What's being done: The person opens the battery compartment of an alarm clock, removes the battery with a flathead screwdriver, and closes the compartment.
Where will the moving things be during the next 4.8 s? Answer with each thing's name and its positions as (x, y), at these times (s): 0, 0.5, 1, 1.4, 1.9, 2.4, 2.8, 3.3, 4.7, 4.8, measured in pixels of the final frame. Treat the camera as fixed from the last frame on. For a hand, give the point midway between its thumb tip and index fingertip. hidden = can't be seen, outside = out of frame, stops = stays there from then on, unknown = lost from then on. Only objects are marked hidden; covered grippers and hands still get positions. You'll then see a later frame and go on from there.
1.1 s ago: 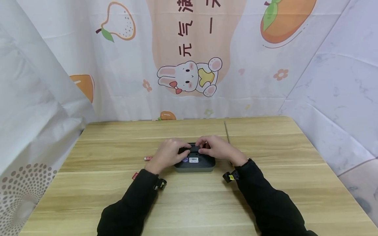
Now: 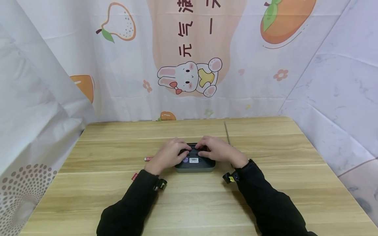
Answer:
right hand: (201, 152) (202, 155) (201, 155) (201, 156) (201, 156) (203, 153) (206, 148) (207, 152) stops

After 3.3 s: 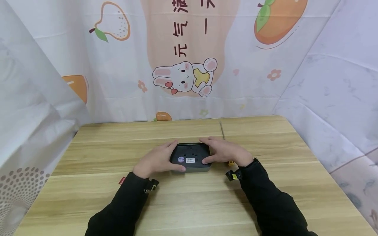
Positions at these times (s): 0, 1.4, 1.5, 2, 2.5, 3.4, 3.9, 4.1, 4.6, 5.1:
gray rectangular alarm clock: (191, 157) (191, 158) (191, 158) (193, 152) (193, 147) (192, 143) (192, 145) (192, 148) (193, 151) (192, 154)
left hand: (185, 155) (185, 156) (185, 156) (188, 153) (184, 144) (181, 144) (184, 148) (186, 151) (188, 157) (189, 158)
right hand: (204, 151) (204, 153) (204, 153) (205, 149) (206, 142) (206, 142) (200, 146) (200, 148) (200, 152) (200, 157)

